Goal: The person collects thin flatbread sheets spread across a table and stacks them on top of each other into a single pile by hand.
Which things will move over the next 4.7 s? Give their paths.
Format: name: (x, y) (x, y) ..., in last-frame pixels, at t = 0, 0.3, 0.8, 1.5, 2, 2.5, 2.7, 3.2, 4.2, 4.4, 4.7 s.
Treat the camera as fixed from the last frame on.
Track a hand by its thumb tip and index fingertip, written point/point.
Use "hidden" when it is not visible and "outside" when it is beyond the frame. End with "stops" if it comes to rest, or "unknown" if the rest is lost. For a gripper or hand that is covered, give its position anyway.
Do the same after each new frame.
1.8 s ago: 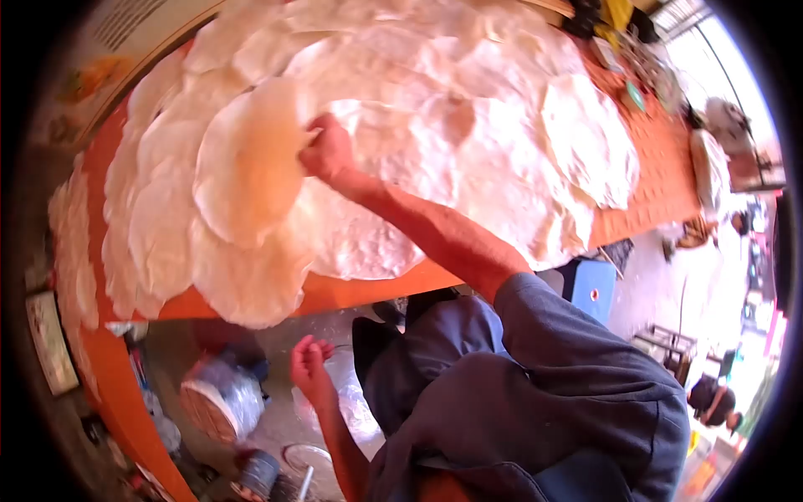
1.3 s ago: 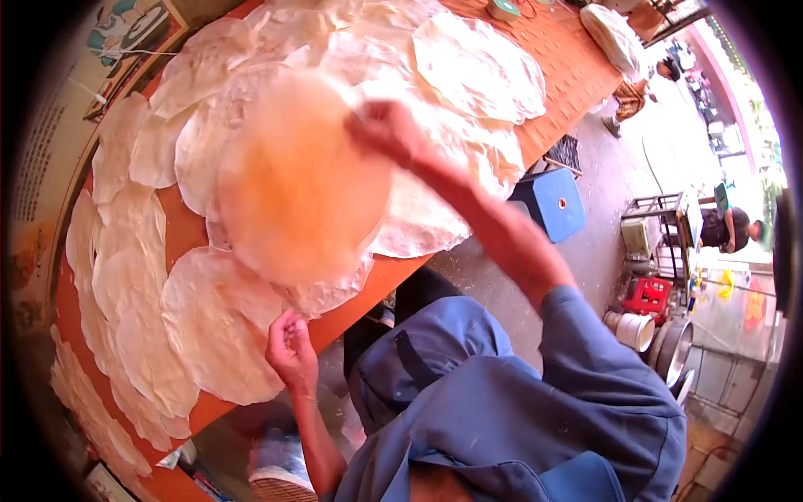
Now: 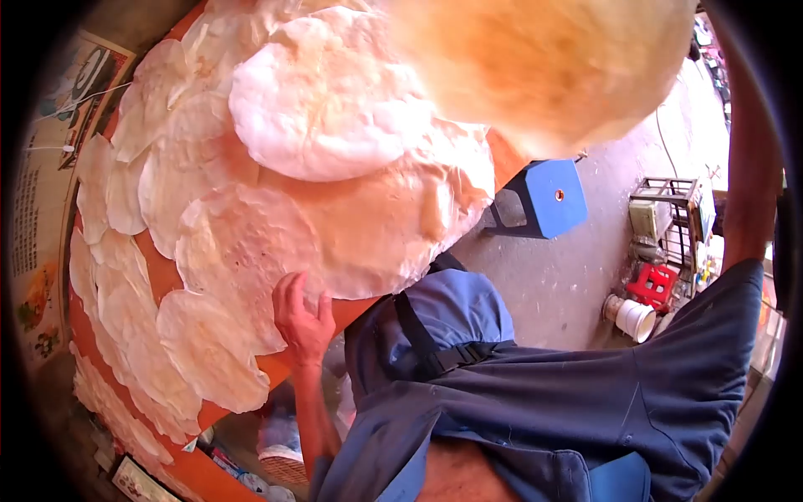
thin round flatbread sheet: (540, 63) (332, 67) (319, 80) (319, 80) hidden hidden hidden hidden hidden hidden hidden
thin round flatbread sheet: (245, 257) (247, 259) (219, 268) (205, 290) (333, 157) (353, 263) stops
thin round flatbread sheet: (364, 226) (364, 226) (366, 215) (329, 13) stops
thin round flatbread sheet: hidden hidden hidden (366, 231) (410, 256) (478, 40) (393, 103) (331, 71) (319, 139) (323, 161) (322, 161)
left hand: (325, 294)/(302, 273) (316, 308)/(297, 285) (226, 344)/(232, 335) (163, 334)/(169, 311) (238, 252)/(242, 241) (267, 263)/(265, 250) (254, 262)/(259, 250) (256, 141)/(315, 123) (186, 144)/(205, 117) (233, 204)/(225, 188) (216, 215)/(196, 206)
right hand: outside (510, 35)/(505, 43) (494, 145)/(494, 151) (421, 105)/(433, 83) (478, 181)/(476, 186) (566, 53)/(551, 35) (399, 225)/(386, 217) outside (392, 166)/(385, 151) (413, 159)/(405, 132) (378, 7)/outside

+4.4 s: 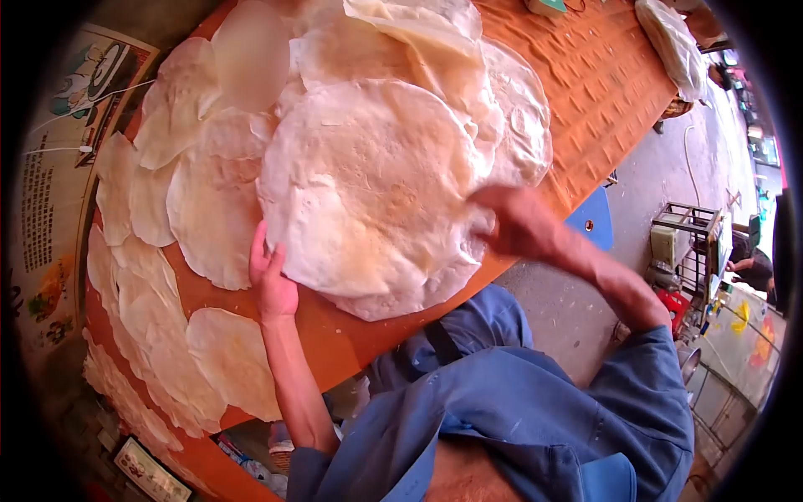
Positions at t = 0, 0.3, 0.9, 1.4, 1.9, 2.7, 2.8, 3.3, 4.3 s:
thin round flatbread sheet: (395, 44) (398, 38) (416, 43) (416, 43) hidden hidden hidden hidden hidden
thin round flatbread sheet: (216, 207) (216, 207) (224, 202) (216, 213) (114, 262) (408, 250) stops
thin round flatbread sheet: (517, 119) (517, 119) (525, 133) (528, 132) (614, 109) (450, 33) (450, 33) (450, 33) hidden
thin round flatbread sheet: hidden hidden hidden hidden hidden (232, 89) (232, 89) (248, 133) (399, 146)
left hand: (282, 242)/(270, 219) (259, 244)/(236, 232) (211, 251)/(191, 257) (172, 257)/(177, 250) (61, 258)/(57, 239) (289, 146)/(275, 132) (250, 128)/(235, 121) (223, 129)/(225, 126) (212, 122)/(200, 107)
right hand: (477, 220)/(474, 192) (446, 35)/(458, 27) (532, 88)/(547, 91) (543, 93)/(543, 94) (554, 117)/(543, 103) (552, 151)/(569, 137) stops

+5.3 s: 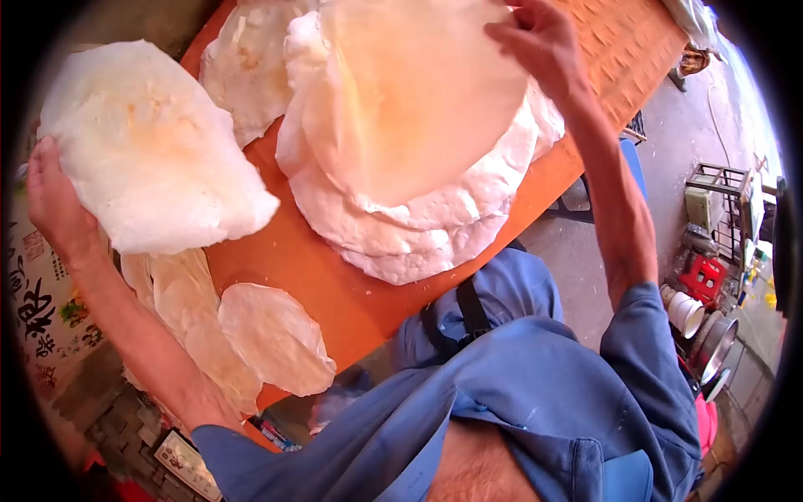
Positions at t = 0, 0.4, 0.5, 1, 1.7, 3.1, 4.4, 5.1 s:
thin round flatbread sheet: (414, 264) (414, 264) (414, 264) (412, 265) (420, 364) (462, 183) stops
thin round flatbread sheet: (414, 100) (455, 99) (455, 99) (455, 99) hidden hidden hidden hidden
thin round flatbread sheet: (151, 144) (217, 73) (242, 81) (357, 104) (357, 104) (357, 104) hidden hidden
thin round flatbread sheet: (245, 69) (245, 69) (245, 69) (245, 69) (245, 69) (230, 98) (390, 144) (390, 144)
thin round flatbread sheet: hidden hidden hidden hidden hidden hidden (334, 57) (347, 73)
right hand: (494, 33)/(490, 15) (527, 142)/(539, 140) (515, 203)/(514, 201) (472, 227)/(473, 234) (558, 375)/(523, 350) (575, 88)/(584, 74) (571, 90)/(582, 73) (480, 119)/(475, 76)

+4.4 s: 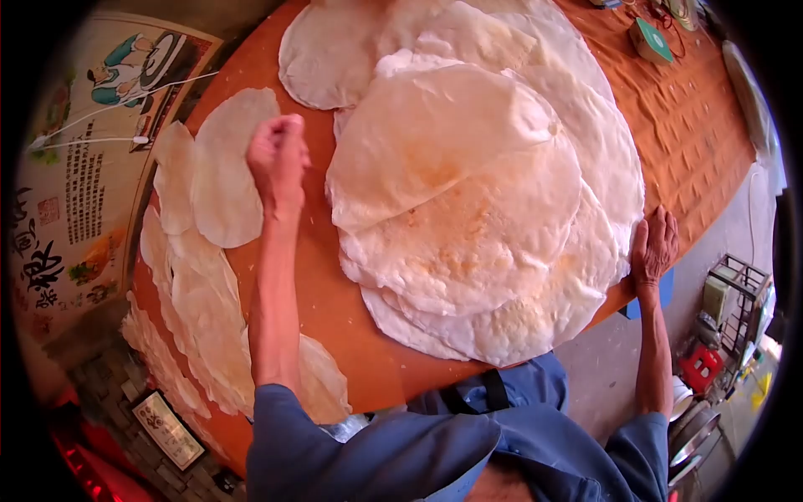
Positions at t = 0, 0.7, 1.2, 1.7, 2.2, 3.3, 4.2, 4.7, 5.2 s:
thin round flatbread sheet: (433, 138) (451, 182) outside (535, 145) (574, 129) (574, 129) (574, 129) hidden hidden
thin round flatbread sheet: (329, 56) (329, 56) (329, 56) (329, 56) (337, 42) (442, 191) stops
thin round flatbread sheet: hidden hidden hidden hidden hidden outside outside (556, 150) (669, 239)
left hand: (311, 125)/(312, 123) (390, 189)/(392, 175) outside (491, 199)/(491, 179) (299, 76)/(294, 85) (394, 26)/(374, 21) outside (467, 240)/(498, 230) (538, 167)/(581, 147)
right hand: (646, 222)/(662, 206) (566, 269)/(580, 229) (513, 282)/(521, 240) (665, 230)/(679, 218) (661, 227)/(676, 216) stops

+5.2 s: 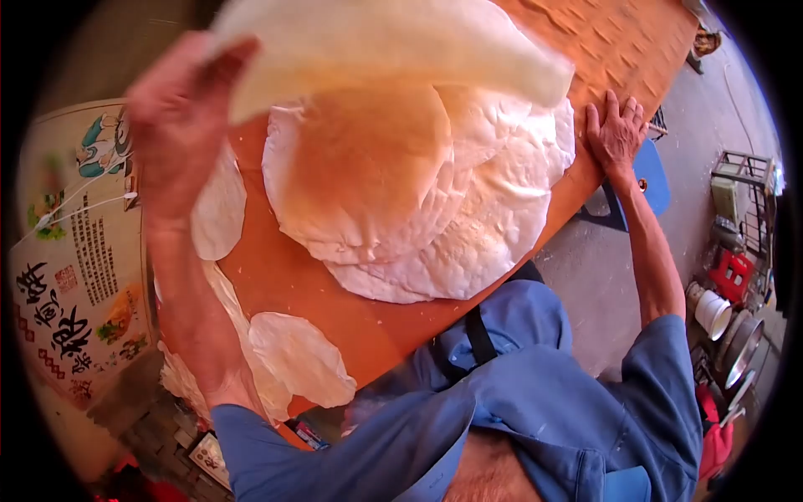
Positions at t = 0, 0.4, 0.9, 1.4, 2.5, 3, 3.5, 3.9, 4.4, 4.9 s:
thin round flatbread sheet: (389, 44) (432, 137) (424, 150) (363, 237) hidden hidden hidden hidden hidden hidden
thin round flatbread sheet: (301, 358) (301, 358) (301, 358) (290, 366) (330, 108) (290, 157) hidden hidden hidden hidden
thin round flatbread sheet: (220, 207) (220, 207) (220, 207) (220, 207) (220, 207) (219, 204) (197, 140) (368, 110) stops
thin round flatbread sheet: hidden hidden hidden hidden (222, 283) (222, 283) (205, 286) (219, 308) (277, 318) (172, 319)
thin round flatbread sheet: hidden hidden hidden hidden (203, 313) (203, 313) (203, 313) (203, 313) (203, 313) (239, 323)
left hand: (249, 80)/(259, 54) (438, 240)/(438, 220) (359, 354)/(351, 342) (344, 377)/(321, 367) (289, 341)/(275, 332) (237, 301)/(219, 300) (211, 320)/(204, 308) (237, 357)/(230, 343) (297, 372)/(280, 360) (274, 353)/(261, 344)
right hand: (591, 105)/(611, 89) (597, 107)/(612, 91) (504, 115)/(540, 87) (348, 275)/(343, 248) (355, 196)/(347, 173) (222, 182)/(232, 183) (67, 186)/(76, 165) (280, 289)/(298, 265) (264, 315)/(268, 306) (114, 331)/(104, 320)

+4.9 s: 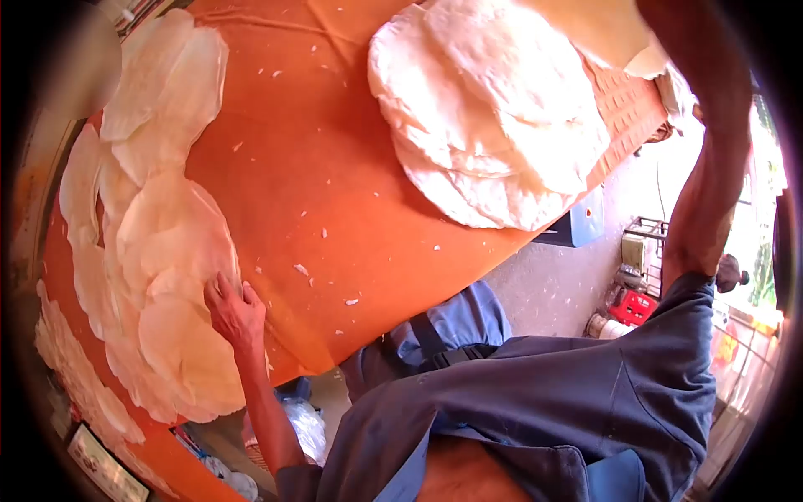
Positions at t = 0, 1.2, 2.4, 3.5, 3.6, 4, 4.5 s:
thin round flatbread sheet: (182, 238) (369, 154) (605, 116) hidden hidden hidden hidden
thin round flatbread sheet: (169, 276) (247, 322) (647, 71) (420, 134) (420, 134) (420, 134) hidden
thin round flatbread sheet: (188, 351) (188, 351) (188, 351) (189, 361) (182, 364) (215, 273) (437, 119)
left hand: (236, 292)/(219, 273) (285, 369)/(273, 344) (472, 265)/(458, 229) (224, 397)/(210, 395) (216, 395)/(204, 392) (169, 341)/(151, 338) (132, 308)/(125, 307)

